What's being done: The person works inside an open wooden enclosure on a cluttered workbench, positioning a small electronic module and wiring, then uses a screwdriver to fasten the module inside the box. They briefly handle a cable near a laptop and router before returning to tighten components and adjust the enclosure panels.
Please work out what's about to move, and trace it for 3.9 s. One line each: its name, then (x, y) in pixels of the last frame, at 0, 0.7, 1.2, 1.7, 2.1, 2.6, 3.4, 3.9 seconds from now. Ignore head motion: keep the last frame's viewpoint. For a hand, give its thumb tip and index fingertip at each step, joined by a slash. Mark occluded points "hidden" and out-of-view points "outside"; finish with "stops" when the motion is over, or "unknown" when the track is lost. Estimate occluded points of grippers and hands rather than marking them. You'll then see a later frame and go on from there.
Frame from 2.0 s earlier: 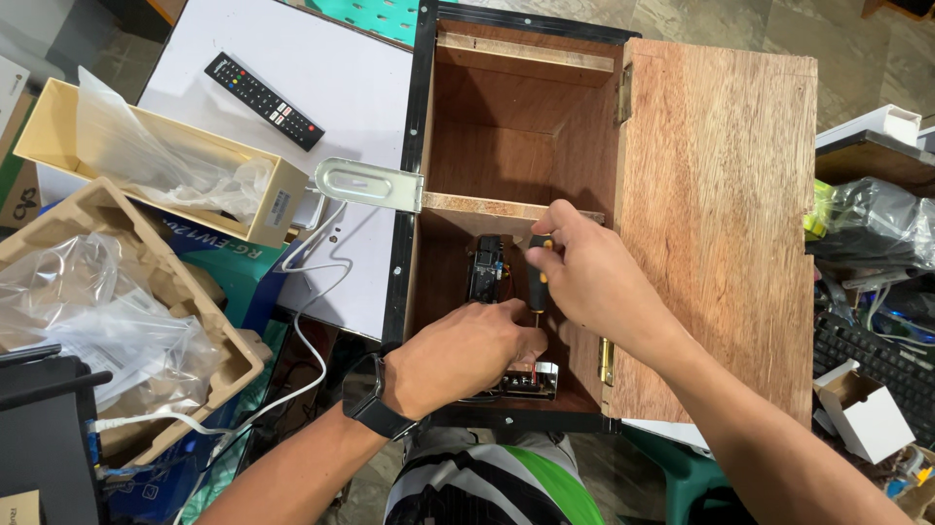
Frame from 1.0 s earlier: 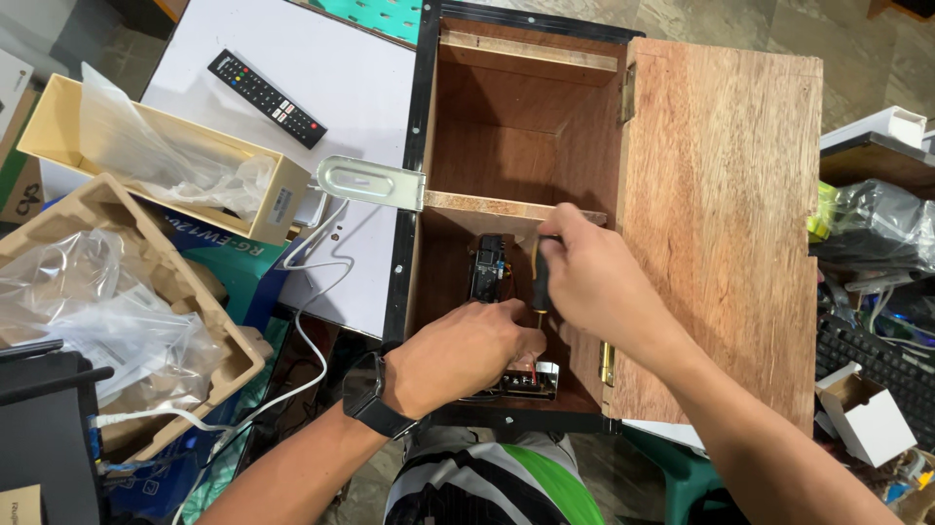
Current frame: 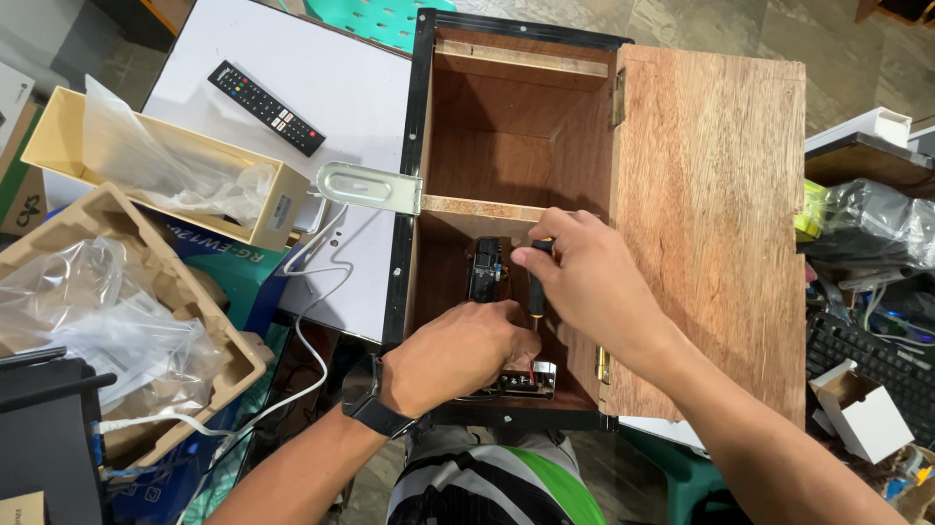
black and orange screwdriver: (536, 295) (540, 293) (544, 312) (538, 305) (541, 307) (545, 280) (555, 307) (549, 306)
left hand: (517, 359)/(517, 361) (516, 358)/(519, 358) (494, 317)/(502, 303) (494, 357)/(507, 346) (490, 338)/(499, 340) (520, 339)/(523, 340) (507, 375)/(519, 380) (510, 387)/(514, 389)
right hand: (529, 253)/(539, 236) (539, 257)/(550, 239) (535, 275)/(551, 256) (535, 273)/(543, 245) (540, 275)/(553, 248) (542, 270)/(549, 227) (555, 284)/(565, 235) (549, 285)/(562, 241)

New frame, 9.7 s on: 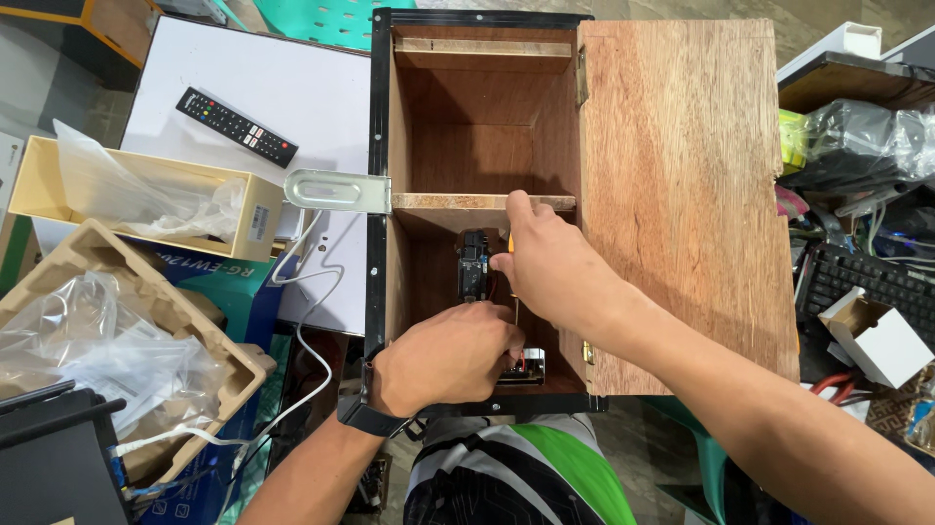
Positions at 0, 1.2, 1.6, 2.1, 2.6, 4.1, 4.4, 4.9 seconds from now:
right hand: (498, 262)/(521, 222) (499, 243)/(512, 217) (498, 252)/(512, 217) (497, 254)/(513, 221) (495, 253)/(511, 220) (493, 236)/(514, 225) (488, 240)/(511, 219) (493, 232)/(508, 229)

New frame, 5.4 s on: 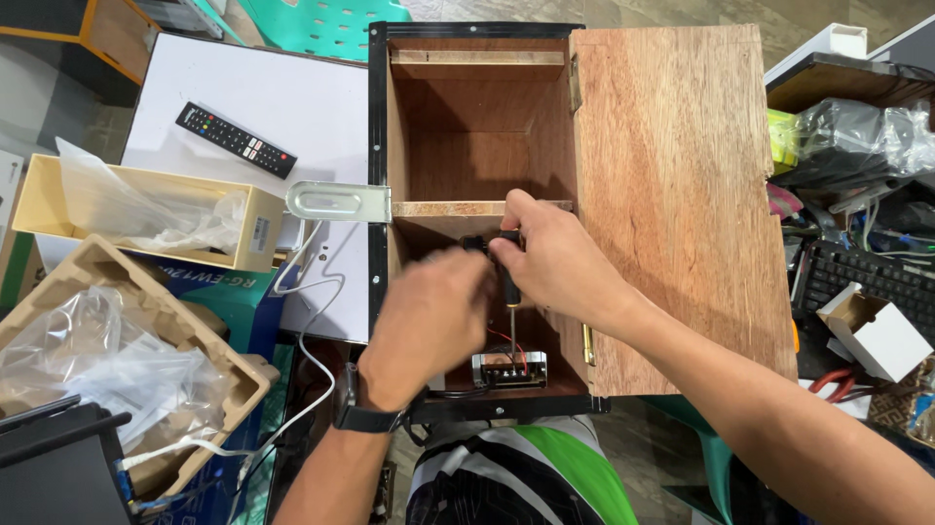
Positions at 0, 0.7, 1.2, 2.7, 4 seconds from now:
black and orange screwdriver: (511, 290) (510, 291) (514, 289) (513, 295) (686, 175)
left hand: (482, 287)/(481, 281) (453, 282)/(465, 253) (453, 278)/(464, 253) (459, 287)/(469, 249) (480, 340)/(481, 334)
right hand: (497, 244)/(516, 232) (511, 245)/(512, 231) (501, 256)/(510, 225) (498, 281)/(515, 240) (729, 149)/(778, 86)

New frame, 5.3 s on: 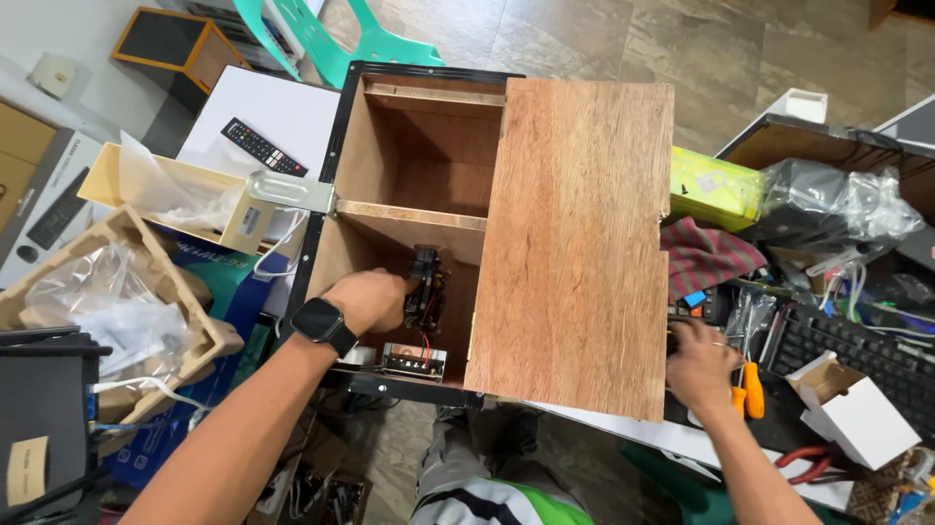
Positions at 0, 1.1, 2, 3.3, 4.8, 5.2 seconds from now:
white foam pad: hidden hidden hidden (255, 447) (256, 426) (263, 424)
left hand: (392, 300)/(405, 294) (400, 289)/(410, 271) outside/(238, 524) (305, 461)/(289, 455) outside outside
right hand: (669, 346)/(673, 320) (705, 354)/(708, 343) (452, 429)/(451, 423) (388, 474)/(385, 471) (217, 460)/(187, 469) (238, 464)/(196, 466)

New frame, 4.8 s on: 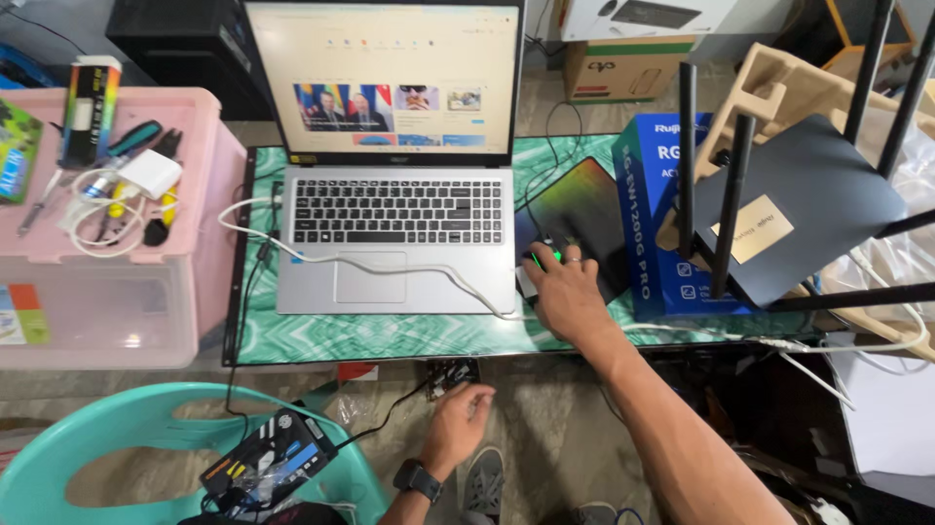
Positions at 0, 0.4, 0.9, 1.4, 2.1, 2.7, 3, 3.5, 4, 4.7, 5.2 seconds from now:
white foam pad: (526, 281) (529, 287) (525, 316) (546, 318) (550, 312) (559, 304) (579, 267) hidden hidden hidden hidden
small black circuit board: hidden hidden (517, 318) (544, 319) (549, 309) (537, 308) (535, 299) (698, 367) outside outside outside
left hand: (488, 396)/(491, 389) (499, 367)/(502, 359) (510, 315)/(519, 298) (543, 316)/(549, 289) (545, 301)/(553, 286) (539, 291)/(542, 273) (524, 299)/(532, 270) (676, 392)/(696, 323) outside outside outside
right hand: (547, 291)/(528, 265) (545, 310)/(533, 272) (533, 345)/(532, 290) (561, 340)/(559, 297) (560, 324)/(560, 284) (568, 311)/(571, 274) (571, 292)/(592, 254) (731, 420)/(745, 361) outside outside outside

